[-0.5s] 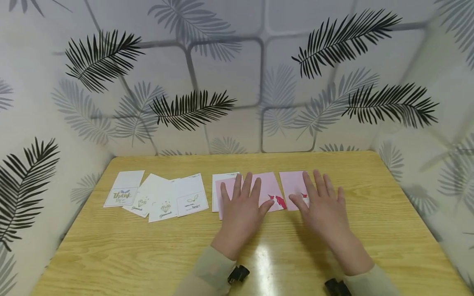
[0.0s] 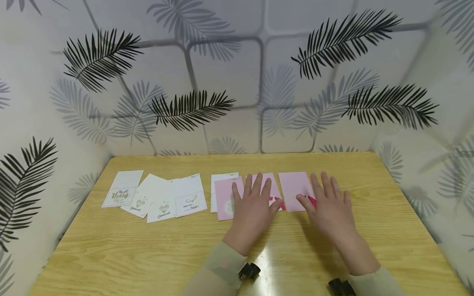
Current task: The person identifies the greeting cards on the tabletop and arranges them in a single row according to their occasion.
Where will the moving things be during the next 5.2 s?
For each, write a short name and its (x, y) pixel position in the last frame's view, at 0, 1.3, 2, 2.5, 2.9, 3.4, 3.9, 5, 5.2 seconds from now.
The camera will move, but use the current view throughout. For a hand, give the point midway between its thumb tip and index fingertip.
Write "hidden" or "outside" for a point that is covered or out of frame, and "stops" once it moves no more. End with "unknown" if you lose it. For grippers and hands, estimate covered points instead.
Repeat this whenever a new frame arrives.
pink unicorn card: (297, 191) (297, 191) (297, 191) (297, 191) (297, 191) (297, 191) (297, 191) (311, 182) (317, 181)
left hand: (274, 187) (285, 191) (283, 195) stops
right hand: (300, 182) (307, 189) (307, 196) (308, 196) (307, 197) (308, 193) (306, 193) (321, 184) (327, 183)

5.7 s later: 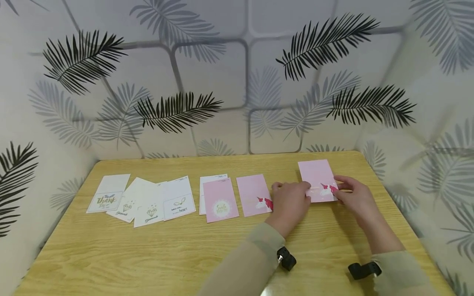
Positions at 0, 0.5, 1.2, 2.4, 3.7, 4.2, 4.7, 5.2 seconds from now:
left hand: (305, 189) (309, 193) (312, 196) (310, 198) (285, 184) (258, 184) (243, 187) (242, 191)
right hand: (328, 182) (332, 183) (333, 186) (333, 188) (318, 180) (296, 181) (280, 184) (273, 185)

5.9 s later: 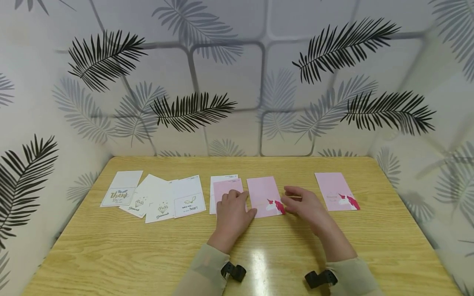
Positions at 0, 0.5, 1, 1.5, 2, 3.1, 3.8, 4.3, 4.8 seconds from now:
pink unicorn card: (265, 197) (266, 197) (266, 196) (269, 192) (277, 189) (301, 188) (305, 192) stops
left hand: (252, 197) (253, 198) (252, 198) (254, 195) (263, 192) (288, 192) (293, 192) stops
right hand: (280, 190) (279, 191) (277, 193) (281, 190) (288, 188) (311, 189) (314, 194) (312, 196) (310, 198)

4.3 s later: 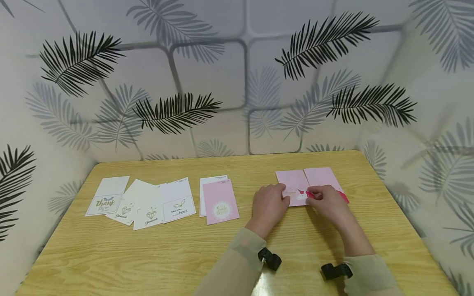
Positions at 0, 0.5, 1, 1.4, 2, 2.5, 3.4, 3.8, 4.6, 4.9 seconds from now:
left hand: (284, 188) (284, 188) (283, 190) (283, 190) (277, 185) (252, 184) (215, 192) (216, 194) stops
right hand: (302, 192) (301, 194) (300, 195) (300, 195) (299, 187) (284, 184) (256, 187) (247, 188) (237, 192) (236, 193)

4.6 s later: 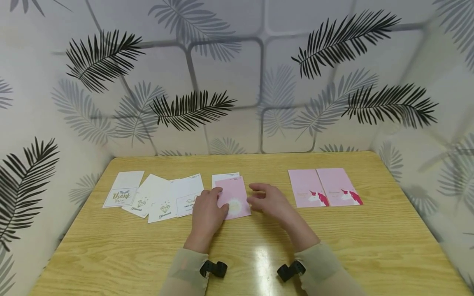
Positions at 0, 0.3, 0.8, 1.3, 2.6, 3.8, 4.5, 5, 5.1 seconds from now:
pink card with white circle: (233, 197) (233, 197) (233, 197) (233, 199) (249, 186) (275, 185) stops
left hand: (226, 194) (227, 194) (227, 194) (228, 194) (237, 186) (263, 185) stops
right hand: (249, 189) (248, 190) (247, 191) (244, 197) (262, 188) (289, 184) (288, 190) stops

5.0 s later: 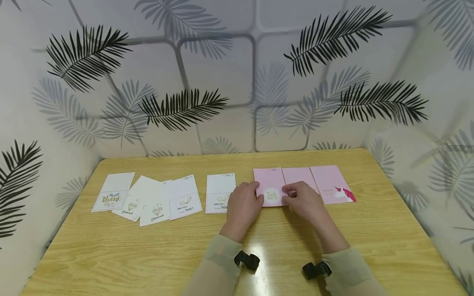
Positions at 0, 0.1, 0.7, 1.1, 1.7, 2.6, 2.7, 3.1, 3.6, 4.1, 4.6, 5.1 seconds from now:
left hand: (259, 187) (259, 187) (260, 187) (261, 187) (261, 188) (243, 182) (237, 182) (217, 182) (208, 186) (210, 190) stops
right hand: (281, 191) (280, 191) (279, 191) (278, 192) (278, 192) (277, 180) (275, 179) (263, 180) (249, 182) (242, 185) (237, 189) (235, 190)

